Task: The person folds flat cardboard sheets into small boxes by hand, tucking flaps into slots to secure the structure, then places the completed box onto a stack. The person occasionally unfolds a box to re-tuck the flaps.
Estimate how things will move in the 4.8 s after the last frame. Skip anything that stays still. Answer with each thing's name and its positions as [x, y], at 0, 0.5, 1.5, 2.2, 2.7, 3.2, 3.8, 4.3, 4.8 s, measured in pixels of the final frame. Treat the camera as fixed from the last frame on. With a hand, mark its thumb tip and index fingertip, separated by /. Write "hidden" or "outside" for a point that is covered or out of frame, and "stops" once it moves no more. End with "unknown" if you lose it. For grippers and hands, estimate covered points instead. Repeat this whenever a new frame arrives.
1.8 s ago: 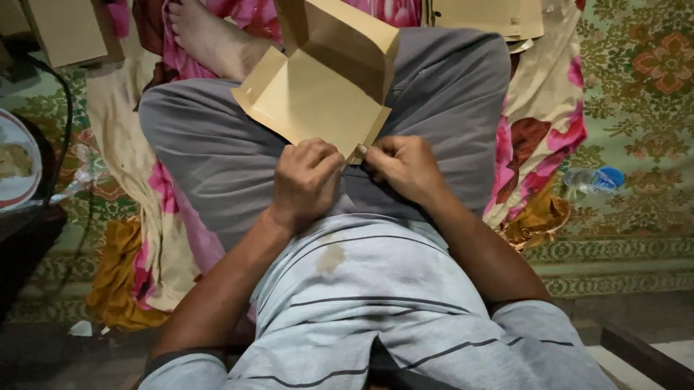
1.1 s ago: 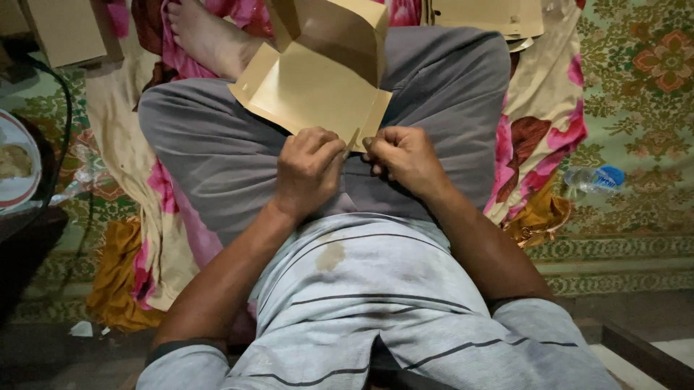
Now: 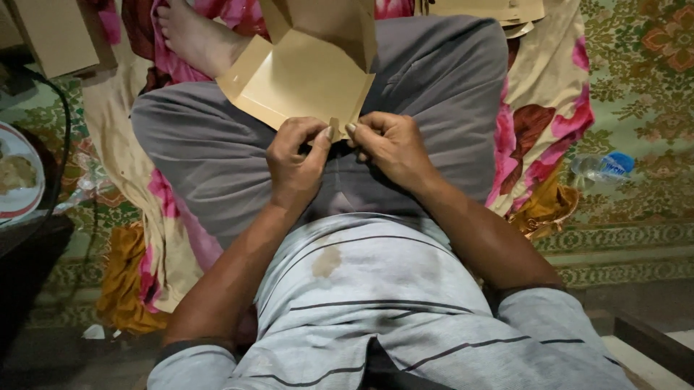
brown cardboard box: [309, 57] [316, 53] [316, 56] [320, 55] [324, 40] [325, 27] [318, 37] [327, 38] [329, 41]
left hand: [327, 127]/[328, 127] [323, 125]/[325, 125] [332, 122]/[332, 125] [339, 126]/[338, 128] [341, 129]/[341, 129] [342, 120]/[343, 122] [339, 125]/[342, 128] [344, 128]/[344, 128] [336, 131]/[337, 131]
right hand: [352, 129]/[350, 138] [356, 126]/[353, 135] [354, 122]/[351, 127] [361, 123]/[358, 130] [368, 127]/[363, 133] [367, 117]/[364, 122] [361, 120]/[358, 125] [371, 125]/[366, 130] [374, 120]/[371, 129]

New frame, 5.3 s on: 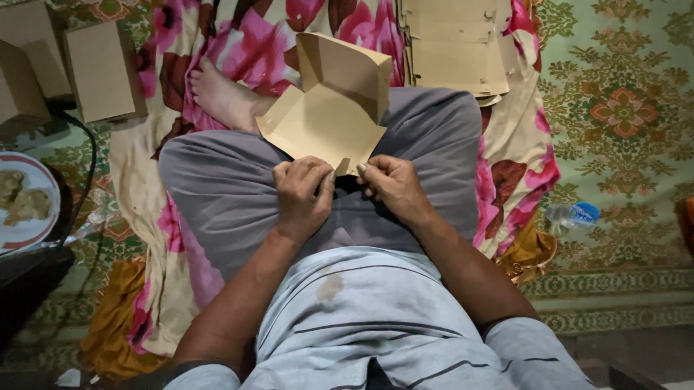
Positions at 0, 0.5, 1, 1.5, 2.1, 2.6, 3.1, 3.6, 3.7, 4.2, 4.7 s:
brown cardboard box: [332, 103] [333, 104] [326, 105] [348, 114] [338, 123] [348, 121] [347, 124] [347, 127] [345, 127] [336, 123] [337, 121]
left hand: [334, 170]/[335, 174] [331, 173]/[332, 175] [334, 171]/[335, 175] [338, 176]/[342, 181] [341, 187]/[349, 197] [345, 187]/[354, 197] [343, 186]/[353, 192] [351, 189]/[356, 196] [351, 190]/[354, 195] [348, 192]/[351, 189] [343, 191]/[349, 191]
right hand: [364, 167]/[362, 174] [379, 164]/[378, 159] [362, 172]/[357, 174] [375, 172]/[370, 178] [371, 182]/[366, 188] [374, 181]/[369, 187] [369, 186]/[375, 194] [369, 185]/[379, 193] [368, 186]/[380, 191] [367, 184]/[377, 189] [363, 183]/[373, 185]

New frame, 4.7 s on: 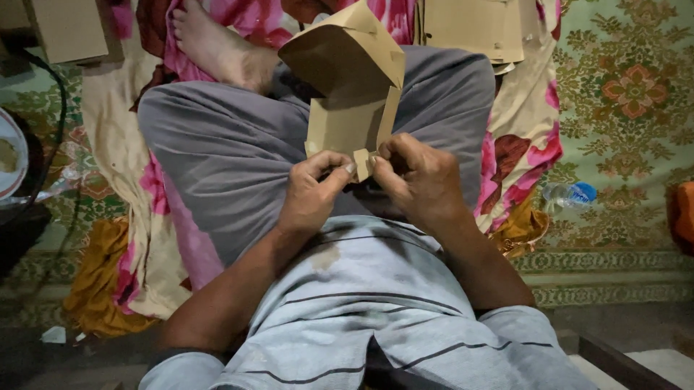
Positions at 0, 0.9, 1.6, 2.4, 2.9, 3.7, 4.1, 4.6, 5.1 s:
brown cardboard box: [349, 87] [348, 87] [346, 92] [349, 92] [350, 95] [358, 98] [358, 96] stops
left hand: [349, 165]/[356, 166] [357, 180]/[358, 180] [363, 181]/[359, 183] [358, 178]/[357, 184] [358, 182]/[358, 183] [358, 184]/[357, 182] [359, 180]/[357, 178] [354, 174]/[357, 173] [359, 173]/[356, 176]
right hand: [374, 160]/[385, 162] [373, 159]/[381, 161] [377, 155]/[384, 159] [375, 164]/[379, 156] [374, 169]/[365, 136] [382, 172]/[384, 161] [373, 172]/[376, 164] [369, 170]/[372, 166] [368, 165]/[373, 167]

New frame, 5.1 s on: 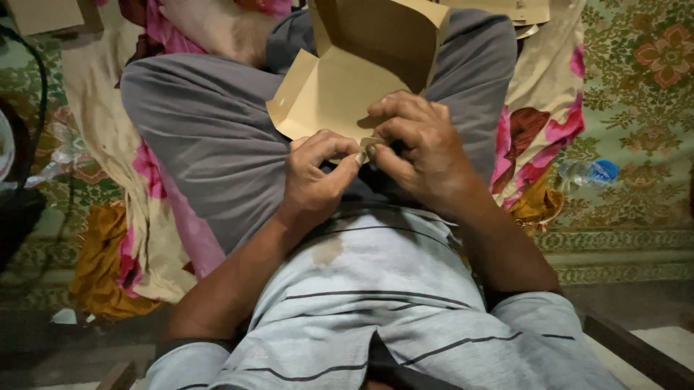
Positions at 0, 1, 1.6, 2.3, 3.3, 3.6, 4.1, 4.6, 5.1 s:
brown cardboard box: [362, 63] [361, 62] [358, 64] [354, 64] [340, 70] [335, 72] [338, 67] [335, 63] [331, 66]
left hand: [363, 155]/[360, 158] [363, 153]/[360, 156] [363, 153]/[361, 159] [358, 150]/[358, 154] [358, 159]/[365, 162] [362, 159]/[366, 164] [366, 157]/[372, 160] [360, 151]/[366, 154] [355, 144]/[361, 141]
right hand: [372, 147]/[378, 148] [410, 130]/[419, 103] [385, 132]/[397, 147] [397, 141]/[393, 147] [379, 150]/[380, 146] [377, 153]/[378, 147] [382, 151]/[378, 150] [381, 152]/[374, 148] [375, 150]/[371, 148]

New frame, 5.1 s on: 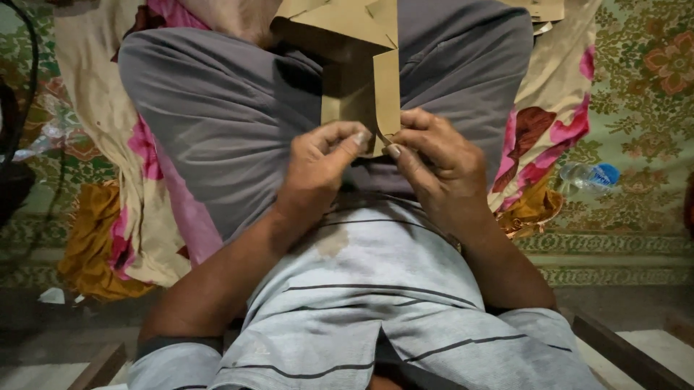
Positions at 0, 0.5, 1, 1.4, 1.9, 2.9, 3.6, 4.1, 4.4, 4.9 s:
brown cardboard box: [351, 54] [349, 55] [348, 56] [351, 56] [351, 56] [351, 54] [349, 57] [352, 56] [364, 47] [403, 65]
left hand: [368, 137]/[374, 135] [376, 150]/[383, 128] [371, 148]/[385, 140] [372, 145]/[383, 143] [376, 152]/[386, 142] [370, 147]/[377, 142] [379, 144]/[384, 139] [379, 137]/[379, 139] [397, 128]/[394, 142] [443, 141]/[452, 138]
right hand: [391, 146]/[387, 143] [393, 147]/[388, 143] [393, 146]/[389, 145] [393, 145]/[391, 144] [400, 145]/[397, 146] [398, 139]/[395, 140] [396, 139]/[393, 140] [394, 139]/[393, 141] [385, 158]/[420, 116] [437, 169]/[464, 112]

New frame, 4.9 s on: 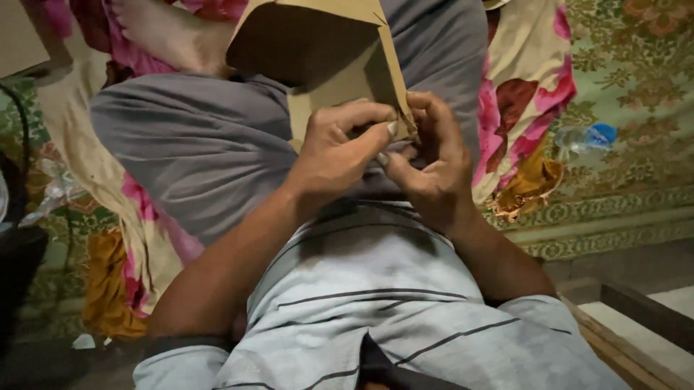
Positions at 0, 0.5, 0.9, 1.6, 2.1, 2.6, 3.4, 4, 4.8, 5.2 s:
brown cardboard box: [331, 67] [355, 58] [339, 59] [336, 58] [336, 58] [341, 63] [342, 68] [340, 65] [338, 64] [342, 71]
left hand: [387, 134]/[398, 128] [419, 117]/[424, 109] [406, 116]/[409, 107] [403, 112]/[413, 108] [402, 110]/[413, 108] [408, 117]/[404, 124] [404, 119]/[405, 125] [406, 113]/[415, 112] [402, 116]/[409, 118] [398, 121]/[410, 124]
right hand: [393, 162]/[405, 99] [413, 136]/[430, 101] [414, 124]/[418, 104] [418, 121]/[414, 119] [419, 118]/[418, 110] [419, 95]/[432, 84] [423, 100]/[433, 93] [428, 124]/[424, 116] [429, 118]/[425, 123] [426, 118]/[425, 125]

